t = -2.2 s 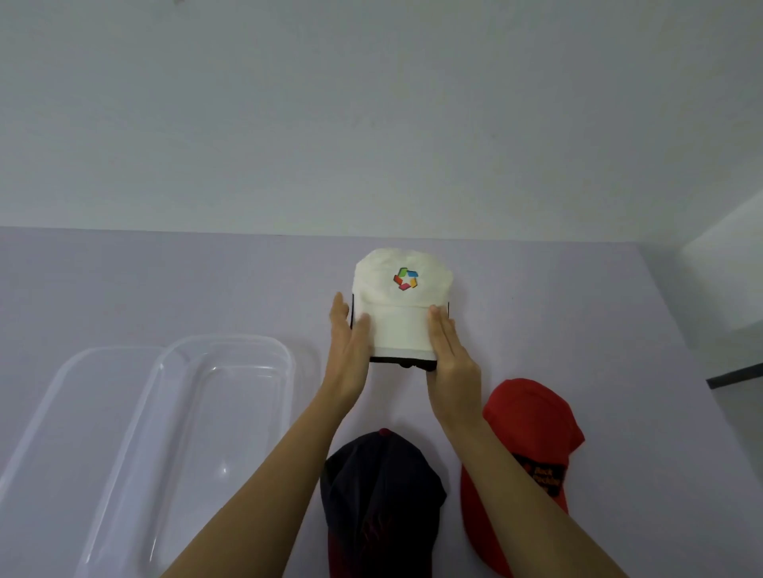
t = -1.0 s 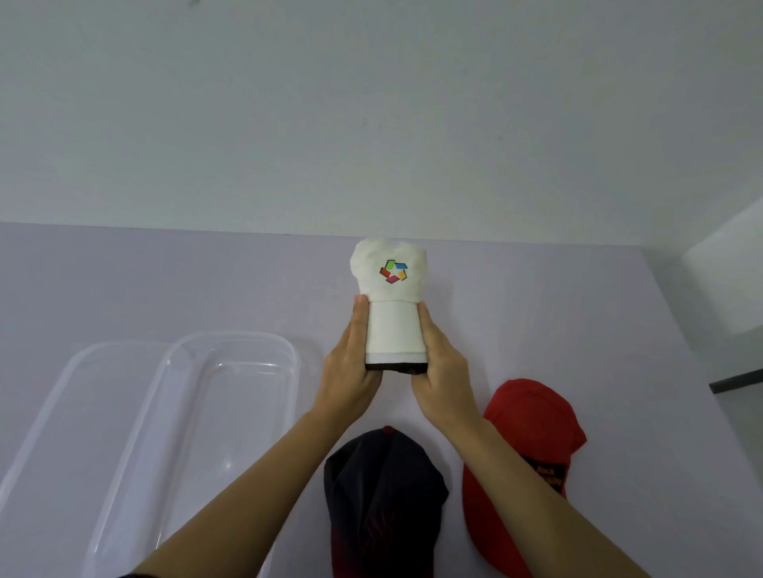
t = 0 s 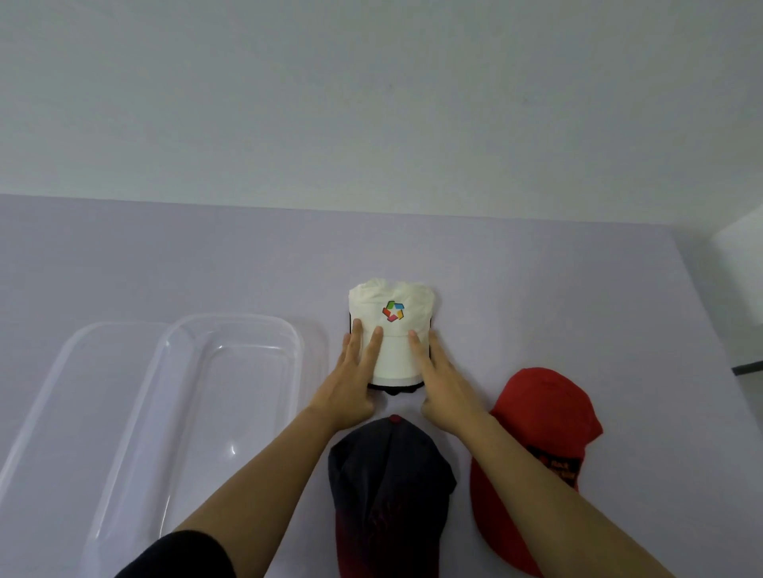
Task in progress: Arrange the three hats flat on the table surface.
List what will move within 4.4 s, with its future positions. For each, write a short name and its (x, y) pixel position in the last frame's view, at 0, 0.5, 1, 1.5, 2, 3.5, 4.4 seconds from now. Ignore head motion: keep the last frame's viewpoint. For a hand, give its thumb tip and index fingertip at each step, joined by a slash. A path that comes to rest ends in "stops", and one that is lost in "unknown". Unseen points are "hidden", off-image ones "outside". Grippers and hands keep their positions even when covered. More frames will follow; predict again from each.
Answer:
red cap with black patch: (546, 443) (546, 443) (546, 443) (546, 443) (548, 471) (552, 489) (541, 482)
left hand: (377, 389)/(377, 326) (351, 279)/(353, 266) (364, 291)/(359, 302) (404, 271)/(405, 266) (512, 416)/(515, 413) (527, 391)/(526, 407) (513, 385)/(515, 411)
right hand: (425, 391)/(417, 325) (432, 290)/(431, 272) (419, 295)/(428, 301) (507, 277)/(503, 261) (585, 426)/(572, 412) (582, 403)/(581, 440) (579, 412)/(545, 420)

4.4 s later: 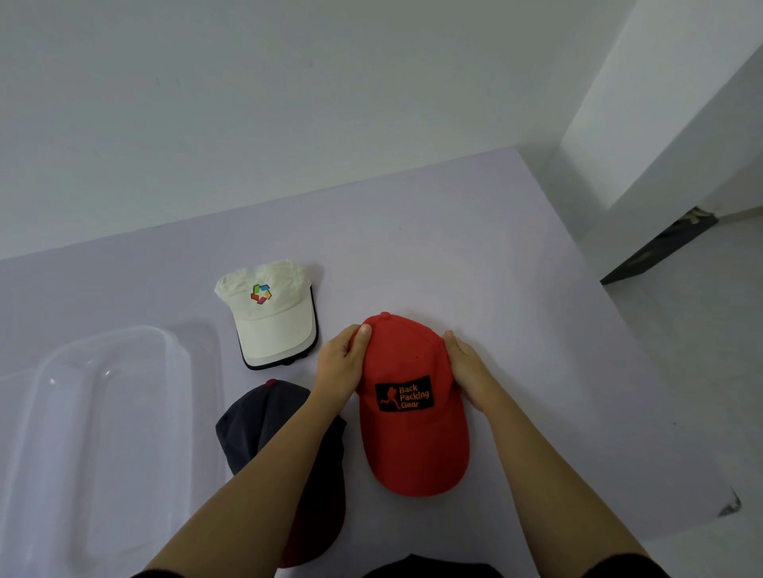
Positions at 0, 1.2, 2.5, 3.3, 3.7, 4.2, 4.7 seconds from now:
red cap with black patch: (410, 400) (416, 401) (422, 388) stops
dark gray cap with maroon brim: (317, 479) (317, 479) (317, 479) (298, 447) (303, 454) (299, 455) (287, 447)
left hand: (366, 324)/(374, 346) (375, 324)/(385, 347) (260, 369)/(254, 345) (230, 389)/(242, 383) (224, 410)/(244, 424) (237, 395)/(252, 426) (238, 372)/(256, 401)
right hand: (443, 332)/(421, 348) (429, 310)/(440, 336) (337, 444)/(353, 389) (321, 418)/(325, 399) (305, 404)/(308, 416) (305, 398)/(315, 400) (306, 370)/(295, 379)

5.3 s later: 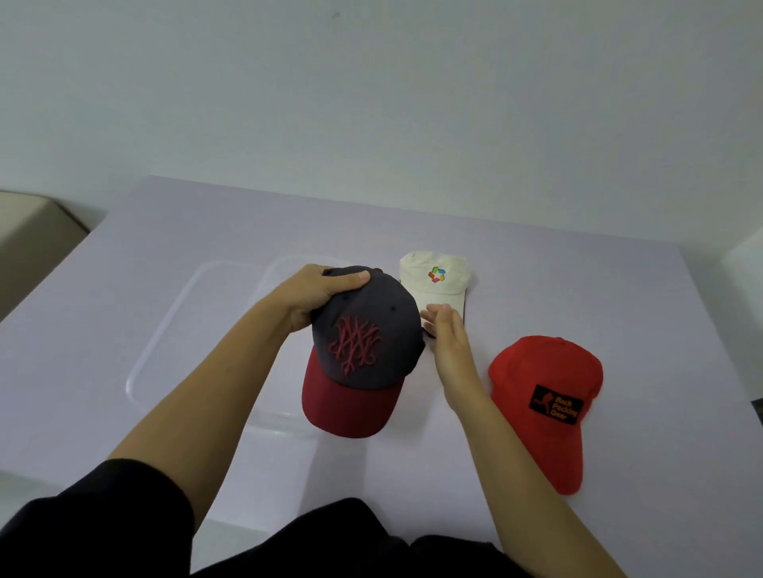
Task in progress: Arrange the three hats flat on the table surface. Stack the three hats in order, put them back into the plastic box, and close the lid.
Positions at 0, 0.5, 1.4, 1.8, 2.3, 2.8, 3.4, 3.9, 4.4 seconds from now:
red cap with black patch: (547, 402) (547, 402) (547, 402) (547, 402) (534, 402) (525, 403) (465, 358) (319, 334) (293, 304)
dark gray cap with maroon brim: (360, 349) (271, 332) (291, 366) (287, 380) stops
left hand: (365, 275)/(362, 282) (284, 273)/(282, 279) (311, 323)/(311, 302) (344, 284)/(339, 252) (506, 351)/(475, 329) (544, 376)/(534, 368) (465, 316)/(460, 320) (286, 283)/(303, 293) (239, 249)/(267, 260)
right hand: (437, 309)/(419, 309) (330, 370)/(350, 359) (337, 374)/(350, 356) (360, 353)/(384, 341) (505, 418)/(572, 410) (507, 427)/(573, 407) (513, 337)/(530, 319) (385, 292)/(377, 305) (339, 277)/(349, 260)

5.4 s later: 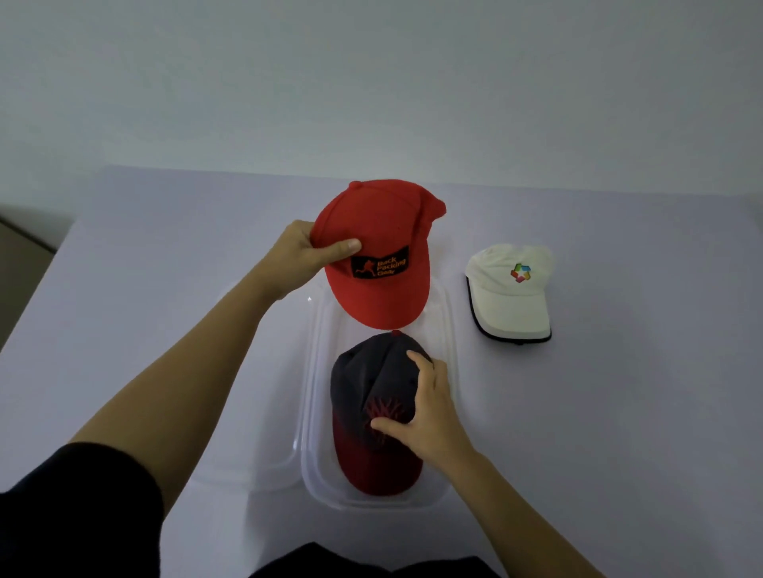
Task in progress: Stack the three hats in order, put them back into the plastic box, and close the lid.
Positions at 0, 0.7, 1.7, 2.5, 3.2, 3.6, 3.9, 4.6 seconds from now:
red cap with black patch: (379, 254) (388, 325) (389, 323) (382, 322) (386, 327) (381, 327) (382, 327) (412, 335)
left hand: (356, 243)/(362, 241) (381, 337)/(381, 336) (393, 315)/(389, 296) (369, 358)/(349, 362) (371, 346)/(366, 342) (355, 321)/(354, 327) (340, 335)/(353, 339) (413, 320)/(409, 330)
right hand: (369, 423)/(405, 349) (371, 428)/(404, 349) (388, 399)/(398, 340) (402, 372)/(407, 357) (415, 370)/(416, 342) (365, 399)/(434, 340) (347, 410)/(420, 353) (427, 347)/(424, 342)

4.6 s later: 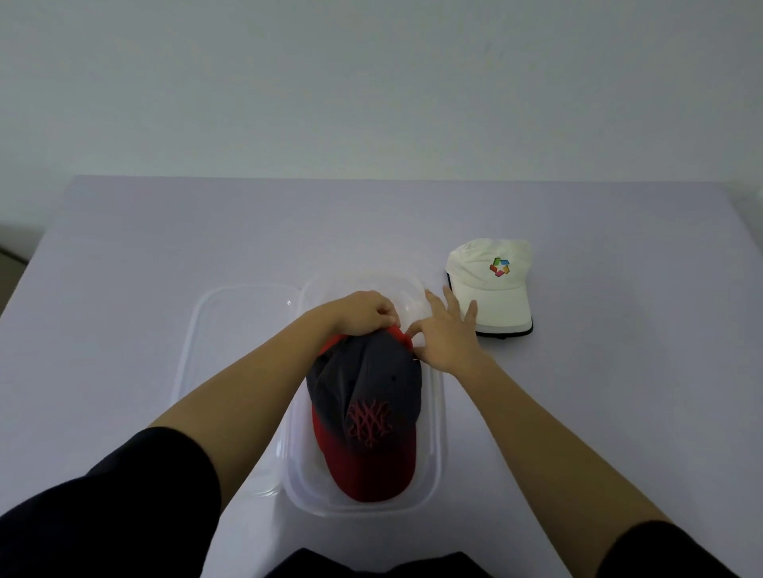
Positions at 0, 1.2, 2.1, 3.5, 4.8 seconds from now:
white cap with colorful star logo: (492, 285) (492, 285) (492, 285) (513, 250) (380, 304)
red cap with black patch: (393, 334) (367, 327) (367, 327) (367, 327) (348, 347)
dark gray cap with maroon brim: (366, 414) (369, 415) (370, 418) (389, 403) (358, 427)
left hand: (392, 319)/(390, 330) (337, 378)/(321, 351) (344, 362)/(325, 323) (499, 238)/(477, 243) (372, 305)/(349, 304)
right hand: (408, 346)/(406, 341) (354, 446)/(396, 347) (356, 436)/(423, 348) (480, 314)/(562, 268) (360, 434)/(370, 342)

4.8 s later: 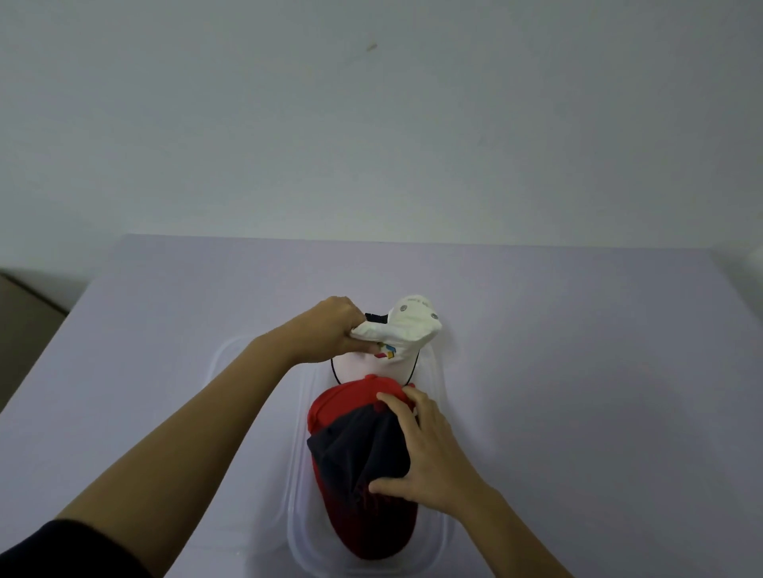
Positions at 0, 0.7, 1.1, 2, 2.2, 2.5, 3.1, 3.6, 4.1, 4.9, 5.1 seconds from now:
white cap with colorful star logo: (386, 354) (386, 371) (387, 361) (377, 353) (364, 343) stops
red cap with black patch: (355, 397) (358, 401) (368, 382) (368, 382) (368, 382) (372, 375) (371, 366) stops
dark gray cap with maroon brim: (362, 477) (365, 479) (375, 467) (375, 467) (375, 467) (375, 467) (375, 467) (372, 471) stops
left hand: (380, 355)/(359, 355) (382, 373)/(360, 374) (370, 361)/(372, 363) (344, 344)/(349, 339) (336, 363)/(348, 351) (340, 377)/(338, 382) (375, 406)/(351, 372) (392, 432)/(365, 377) (366, 369)/(349, 343) (228, 412)/(189, 401) (216, 429)/(173, 446)
right hand: (364, 483)/(377, 391) (367, 487)/(384, 390) (396, 396)/(405, 354) (408, 345)/(411, 339) (413, 365)/(407, 361) (418, 377)/(418, 379) (409, 377)/(393, 370) (397, 361)/(387, 345) (383, 359)/(386, 338) (423, 427)/(441, 396) (431, 442)/(443, 400)

